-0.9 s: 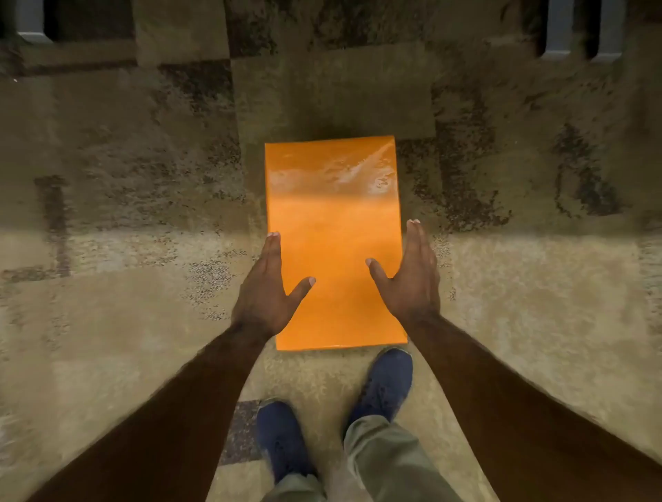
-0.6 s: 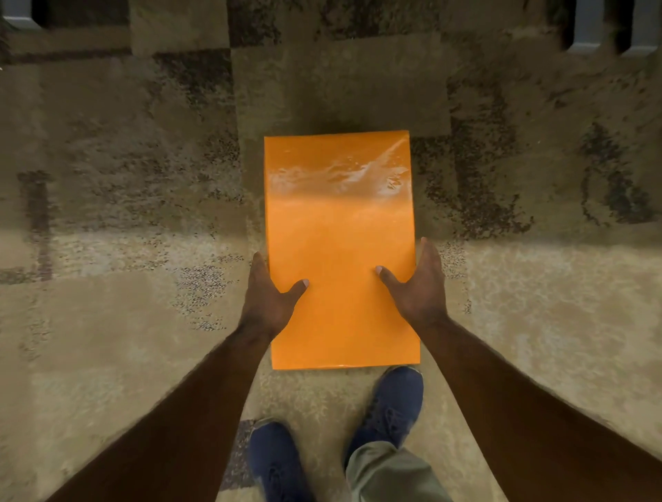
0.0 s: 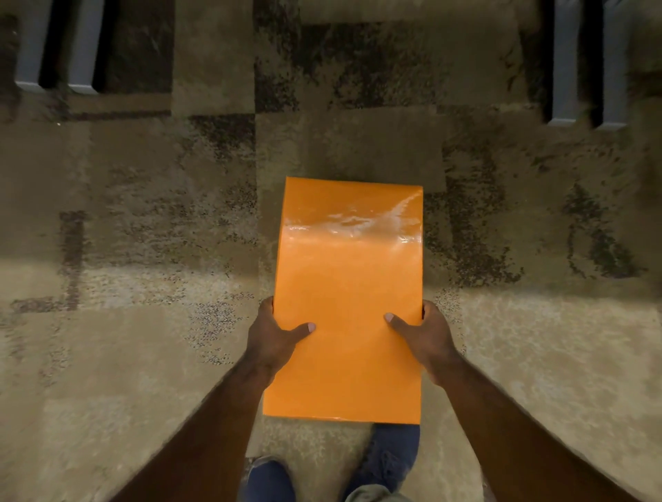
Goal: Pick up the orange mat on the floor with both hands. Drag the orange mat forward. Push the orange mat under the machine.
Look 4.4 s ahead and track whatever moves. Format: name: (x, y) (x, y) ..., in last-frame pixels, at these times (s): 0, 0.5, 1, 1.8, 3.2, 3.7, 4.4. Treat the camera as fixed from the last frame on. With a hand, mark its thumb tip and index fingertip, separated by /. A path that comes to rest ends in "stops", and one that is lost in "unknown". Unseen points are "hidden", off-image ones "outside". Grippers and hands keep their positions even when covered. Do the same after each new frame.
glossy orange box-shaped mat: (349, 295) (312, 235) (268, 163) (221, 135) (202, 119) (220, 126) (188, 86)
left hand: (314, 321)/(281, 298) (265, 266)/(226, 243) (221, 189)/(198, 172) (186, 151)/(172, 140) (164, 149)/(139, 110) (185, 169)/(151, 155) (149, 121)/(129, 114)
right hand: (386, 310)/(407, 301) (364, 252)/(387, 239) (303, 175)/(333, 173) (249, 147)/(278, 139) (220, 150)/(246, 111) (245, 159)/(282, 142) (213, 117)/(247, 92)

